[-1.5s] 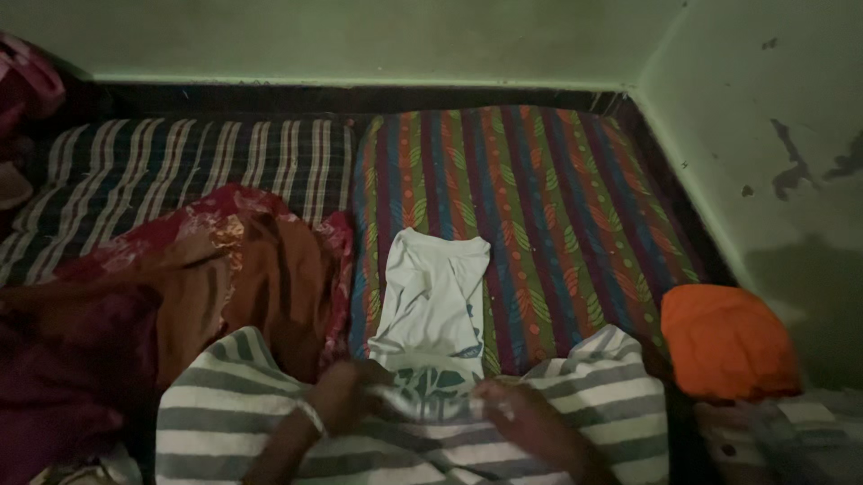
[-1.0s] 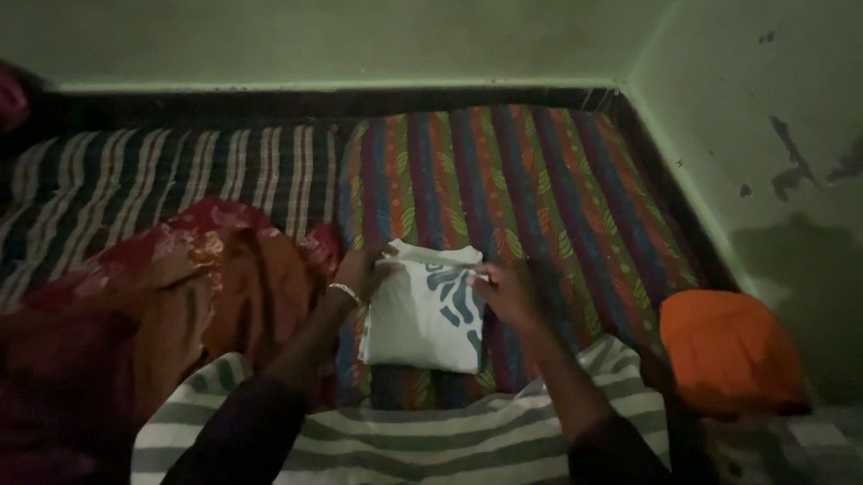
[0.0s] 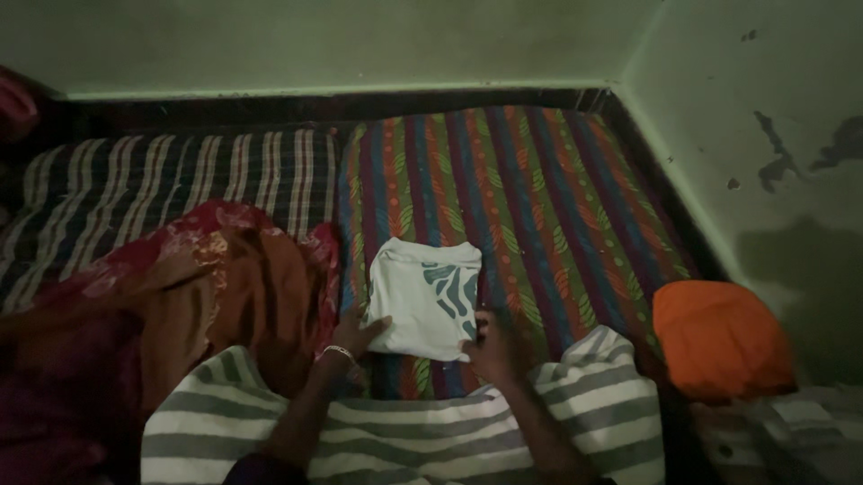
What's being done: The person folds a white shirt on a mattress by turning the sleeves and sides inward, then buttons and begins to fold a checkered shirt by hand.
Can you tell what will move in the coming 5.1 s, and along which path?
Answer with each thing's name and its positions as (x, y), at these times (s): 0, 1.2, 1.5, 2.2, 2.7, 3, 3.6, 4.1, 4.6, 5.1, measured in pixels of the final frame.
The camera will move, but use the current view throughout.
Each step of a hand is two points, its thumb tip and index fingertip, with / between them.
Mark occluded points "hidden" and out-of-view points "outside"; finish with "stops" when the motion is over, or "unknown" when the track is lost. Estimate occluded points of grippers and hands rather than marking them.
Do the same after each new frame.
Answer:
white T-shirt with blue print: (425, 302) (431, 310) (432, 311) (430, 313) (431, 316) (432, 322) (432, 325) (432, 320) (428, 328) (429, 319)
left hand: (391, 322)/(380, 304) (398, 348)/(379, 354) (397, 346)/(385, 347) (396, 339)/(377, 339) (391, 337)/(374, 331) (395, 341)/(379, 334) (394, 339)/(377, 344) (381, 325)/(366, 324) (384, 294)/(372, 285) (380, 270)/(370, 261)
right hand: (463, 344)/(477, 316) (479, 331)/(485, 318) (478, 332)/(489, 320) (476, 335)/(488, 322) (477, 337)/(490, 340) (476, 344)/(491, 354) (478, 346)/(489, 339) (476, 324)/(485, 320) (471, 297)/(480, 288) (476, 277)/(483, 270)

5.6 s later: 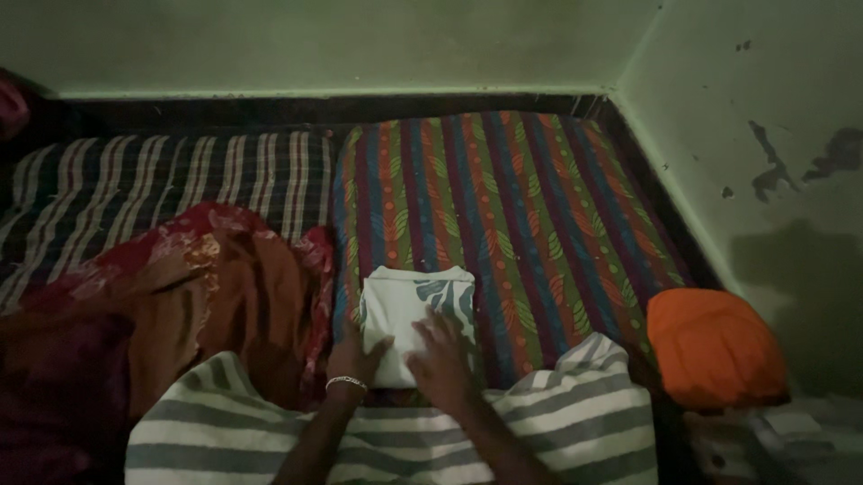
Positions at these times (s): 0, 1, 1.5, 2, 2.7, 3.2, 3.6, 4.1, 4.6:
white T-shirt with blue print: (415, 325) (428, 314) (444, 339) (423, 342) (417, 333) (411, 336) (409, 333) (410, 338) (410, 342)
left hand: (391, 341)/(353, 317) (442, 351)/(432, 317) (378, 319)/(395, 311) (402, 341)/(392, 304) (392, 335)/(360, 287) (380, 340)/(346, 305) (378, 336)/(354, 310) (378, 339)/(359, 306) (362, 304)/(355, 293)
right hand: (413, 358)/(418, 327) (449, 316)/(445, 315) (474, 297)/(443, 288) (480, 304)/(449, 303) (454, 332)/(466, 299) (448, 347)/(467, 320) (449, 340)/(465, 318) (449, 348)/(463, 317) (450, 339)/(463, 317)

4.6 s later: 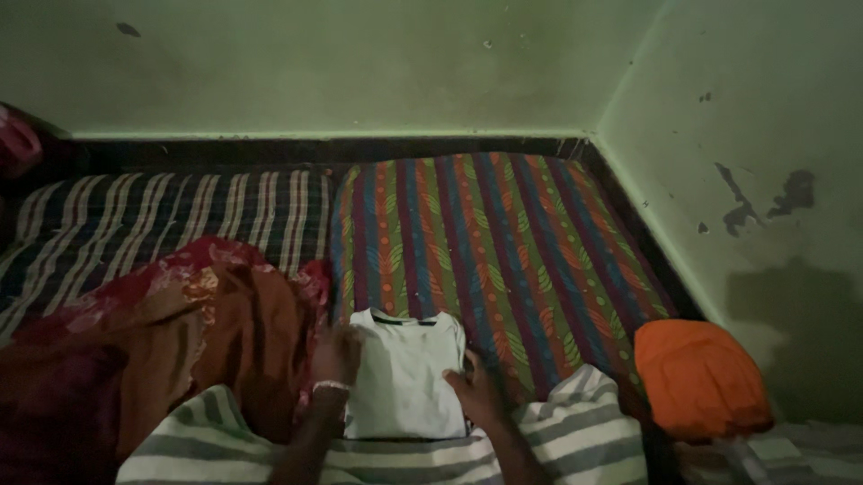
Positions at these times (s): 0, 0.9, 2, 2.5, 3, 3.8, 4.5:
white T-shirt with blue print: (406, 375) (406, 375) (422, 375) (456, 350) (506, 349) (780, 344) (745, 376)
left hand: (358, 336)/(352, 325) (366, 323)/(353, 315) (388, 342)/(385, 326) (408, 315)/(386, 286) (468, 323)/(470, 296) (719, 311)/(752, 277) (687, 337)/(716, 314)
right hand: (445, 371)/(459, 350) (443, 373)/(461, 349) (461, 363)/(449, 361) (490, 346)/(488, 330) (530, 365)/(537, 323) (788, 383)/(826, 377) (755, 408)/(792, 406)

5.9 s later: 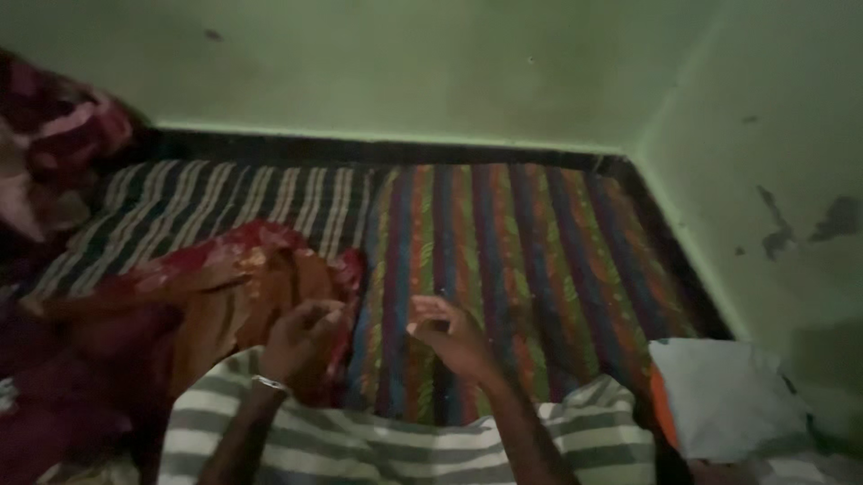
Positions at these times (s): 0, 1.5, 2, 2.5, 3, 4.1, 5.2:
grey checkered button-up shirt: hidden outside outside outside (160, 426) (429, 318) (463, 353)
left hand: (334, 316)/(337, 308) outside outside outside (146, 453)/(84, 427) (376, 288)/(378, 257) (396, 339)/(394, 331)
right hand: (410, 322)/(416, 296) outside outside (84, 473)/(58, 440) (140, 405)/(107, 342) (498, 263)/(499, 236) (553, 278)/(562, 266)

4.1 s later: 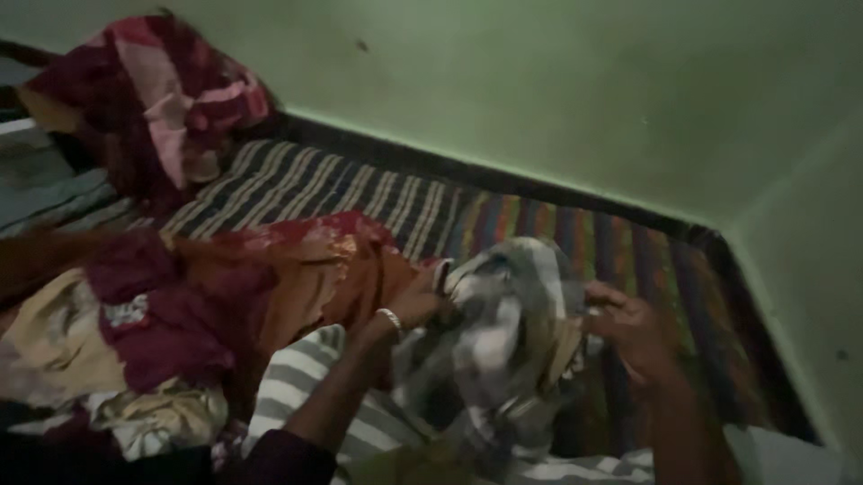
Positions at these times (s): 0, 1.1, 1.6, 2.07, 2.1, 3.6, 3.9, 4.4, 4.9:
grey checkered button-up shirt: (496, 348) (519, 393) (604, 429) (540, 424) (536, 423) (527, 321) (527, 325) (533, 331) (528, 338)
left hand: (451, 306)/(459, 276) (456, 359)/(454, 350) (543, 396)/(540, 320) (482, 338)/(479, 330) (477, 338)/(476, 328) (441, 341)/(446, 308) (436, 327)/(430, 321) (480, 391)/(481, 377) (450, 383)/(469, 370)
right hand: (582, 313)/(586, 287) (630, 344)/(641, 334) (646, 352)/(660, 351) (637, 356)/(649, 366) (636, 357)/(647, 368) (530, 398)/(555, 383) (560, 418)/(573, 388) (590, 405)/(589, 376) (511, 408)/(520, 409)

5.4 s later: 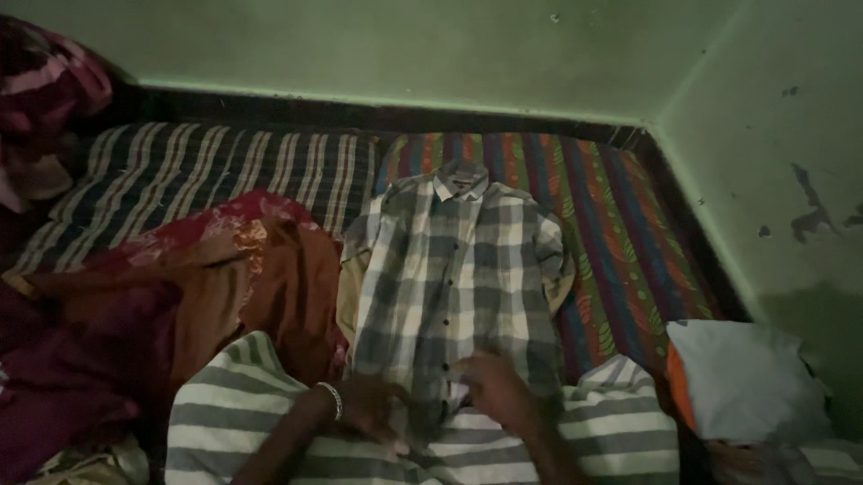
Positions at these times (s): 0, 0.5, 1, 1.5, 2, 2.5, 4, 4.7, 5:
grey checkered button-up shirt: (454, 294) (452, 295) (449, 296) (454, 296) (455, 296) (455, 296) (449, 310) stops
left hand: (388, 442)/(403, 406) (436, 372)/(438, 346) (439, 384)/(429, 370) (433, 373)/(440, 356) (445, 381)/(432, 372) (436, 373)/(433, 370) (435, 388)/(443, 360) (434, 381)/(428, 371) (428, 379)/(428, 370)
right hand: (470, 380)/(458, 367) (434, 375)/(445, 366) (451, 372)/(452, 379) (456, 373)/(456, 376) (449, 372)/(449, 374) (453, 378)/(452, 377) (443, 379)/(446, 379) (450, 372)/(447, 378) (446, 378)/(450, 377)

